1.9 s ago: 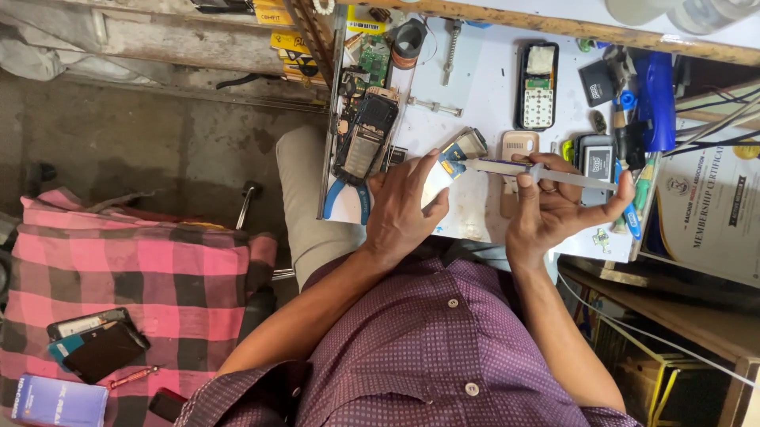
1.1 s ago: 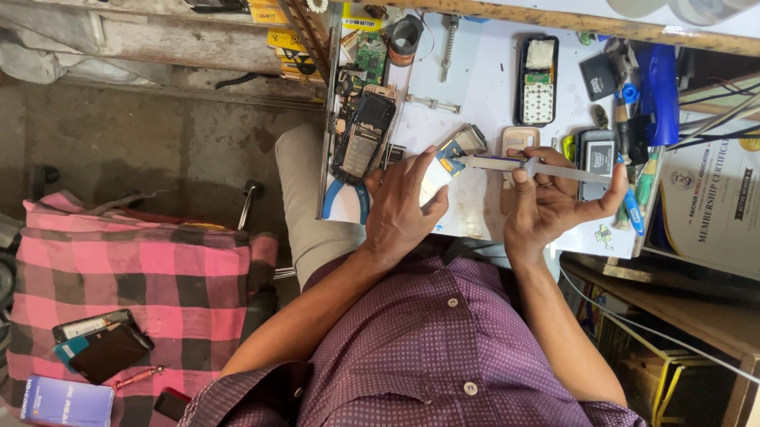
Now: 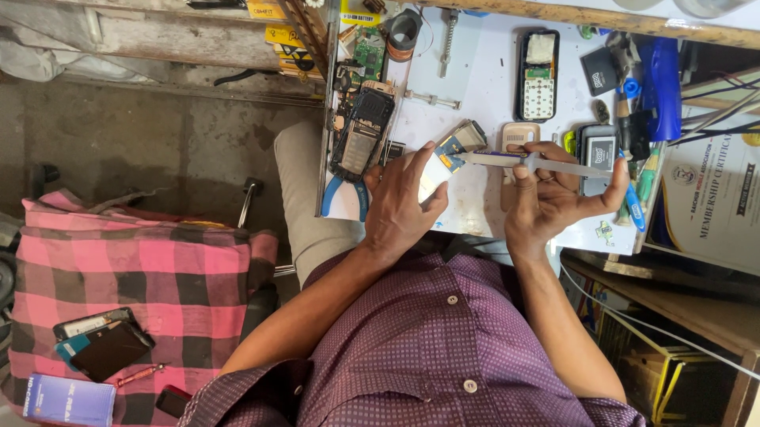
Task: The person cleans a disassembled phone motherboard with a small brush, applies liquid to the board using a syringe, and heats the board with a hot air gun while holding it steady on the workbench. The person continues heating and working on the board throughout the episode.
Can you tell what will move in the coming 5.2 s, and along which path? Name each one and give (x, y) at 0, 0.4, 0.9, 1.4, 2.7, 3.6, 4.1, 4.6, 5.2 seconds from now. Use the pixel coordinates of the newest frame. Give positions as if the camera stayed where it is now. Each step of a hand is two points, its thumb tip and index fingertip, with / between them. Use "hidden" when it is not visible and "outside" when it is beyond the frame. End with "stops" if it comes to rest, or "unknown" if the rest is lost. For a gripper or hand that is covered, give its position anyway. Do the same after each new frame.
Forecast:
blue and silver phone motherboard: (448, 158) (447, 158) (446, 154) (445, 150) hidden (441, 127) (434, 69) (424, 65) (435, 66)
clear plastic syringe: (532, 163) (533, 164) (533, 161) (534, 156) (539, 152) (542, 135) (618, 54) (746, 60) outside
right hand: (524, 163)/(611, 168) (524, 164)/(611, 169) (525, 161)/(614, 167) (526, 157)/(615, 162) (529, 151)/(626, 156) (532, 137)/(639, 135) (605, 59)/outside (703, 69)/outside outside

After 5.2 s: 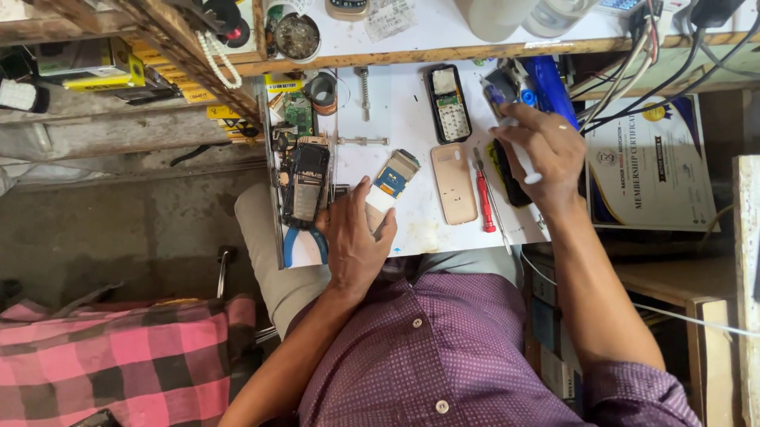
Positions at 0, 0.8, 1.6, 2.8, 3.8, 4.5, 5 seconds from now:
blue and silver phone motherboard: (387, 189) (399, 189) (389, 205) (369, 226) (392, 254) (363, 239) (358, 226)
clear plastic syringe: (517, 146) (483, 82) (456, 161) (456, 161) (456, 161) hidden hidden
left hand: (391, 212)/(363, 179) (401, 212)/(378, 179) (392, 233)/(370, 203) (369, 251)/(351, 222) (376, 274)/(375, 238) (347, 257)/(341, 230) (343, 244)/(336, 216)
right hand: (500, 133)/(507, 132) (505, 109)/(479, 92) (494, 202)/(488, 194) (423, 284)/(430, 279) (434, 273)/(434, 261) (623, 153)/(637, 148) (692, 81)/(747, 66)

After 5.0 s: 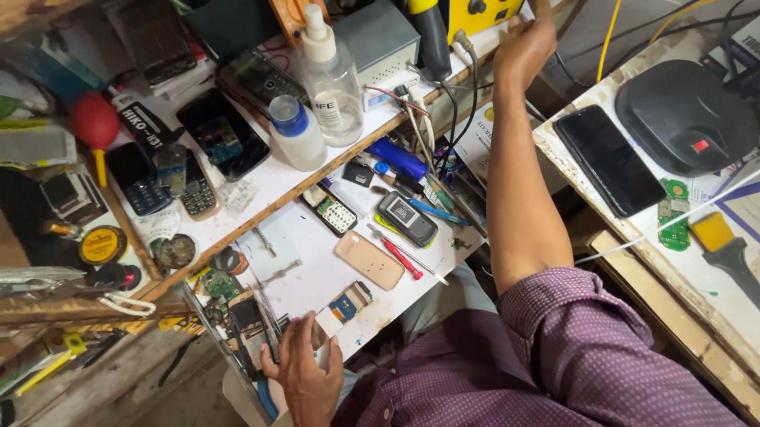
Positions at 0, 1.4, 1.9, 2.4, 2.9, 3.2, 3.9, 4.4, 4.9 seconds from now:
blue and silver phone motherboard: (338, 312) (341, 312) (346, 313) (344, 318) (349, 324) (349, 322) (323, 319) stops
black and yellow hot air gun: (427, 18) (427, 18) (437, 40) (434, 63) (477, 94) (496, 145) (471, 277) (398, 289) (378, 321)
framed membership certificate: (493, 148) (493, 148) (493, 148) (493, 148) (493, 148) (493, 148) (493, 148) (493, 148) (507, 153)
left hand: (334, 341)/(309, 317) (336, 341)/(315, 317) (345, 333)/(326, 310) (342, 343)/(324, 320) (342, 350)/(323, 327) (354, 348)/(323, 326) (343, 339)/(316, 323) (431, 313)/(421, 301) (411, 344)/(407, 316)
right hand: outside outside (424, 49)/(440, 14) (416, 55)/(434, 35) (482, 132)/(499, 100) (516, 205)/(525, 167) (522, 325)/(498, 285) (479, 308)/(475, 269) (528, 211)/(539, 221)

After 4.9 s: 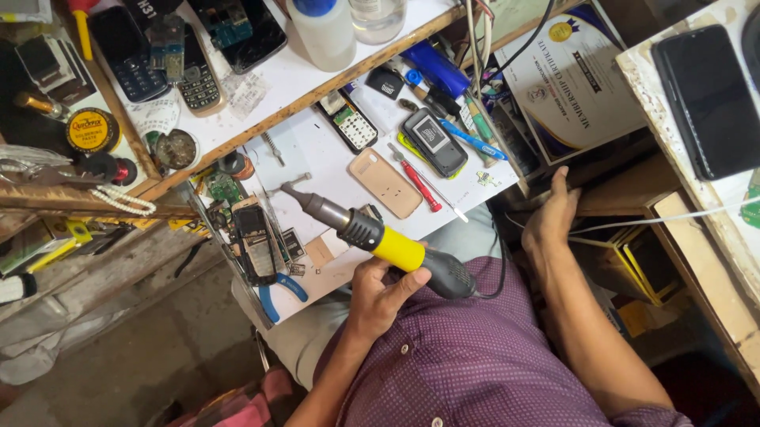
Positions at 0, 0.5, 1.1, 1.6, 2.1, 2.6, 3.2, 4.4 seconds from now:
blue and silver phone motherboard: (332, 243) (332, 243) (332, 243) (332, 243) (332, 243) (332, 243) (332, 243) (371, 256)
black and yellow hot air gun: (394, 247) (403, 251) (397, 246) (425, 206) (464, 181) (474, 190) (548, 189) (553, 159)
framed membership certificate: (574, 85) (562, 75) hidden hidden hidden hidden hidden hidden
left hand: (425, 273)/(423, 245) (433, 279)/(432, 254) (428, 269)/(428, 245) (461, 231)/(457, 216) (494, 205)/(507, 202) (499, 219)/(518, 215) (358, 267)/(351, 260) (404, 257)/(369, 240)
right hand: (571, 156)/(576, 167) (574, 140)/(558, 125) (547, 13)/(501, 37) (583, 278)/(542, 285) (493, 242)/(519, 155) (504, 218)/(495, 188) (561, 206)/(559, 166) (559, 181)/(565, 138)

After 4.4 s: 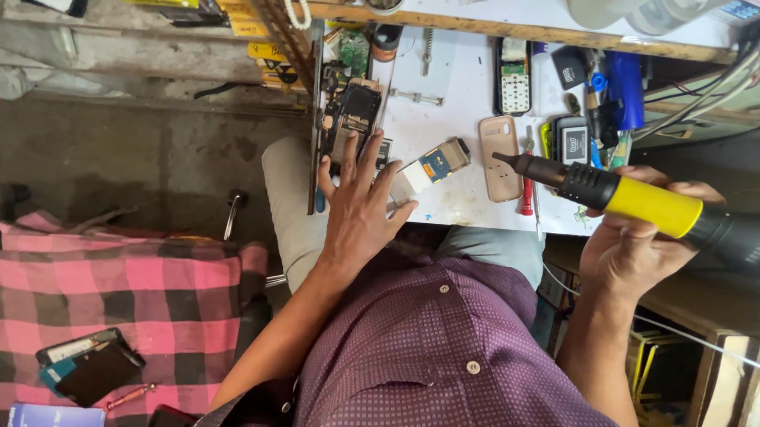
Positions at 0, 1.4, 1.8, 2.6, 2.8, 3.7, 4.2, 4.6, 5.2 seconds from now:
black and yellow hot air gun: (652, 205) (602, 193) (599, 195) (589, 193) (588, 191) (563, 159) (550, 151) (543, 150) (535, 146)
right hand: (643, 229)/(672, 195) (570, 198)/(622, 173) (564, 198)/(616, 170) (553, 201)/(605, 171) (554, 201)/(606, 168) (512, 171)/(552, 139) (494, 165)/(528, 136) (488, 167)/(518, 136) (483, 164)/(510, 130)

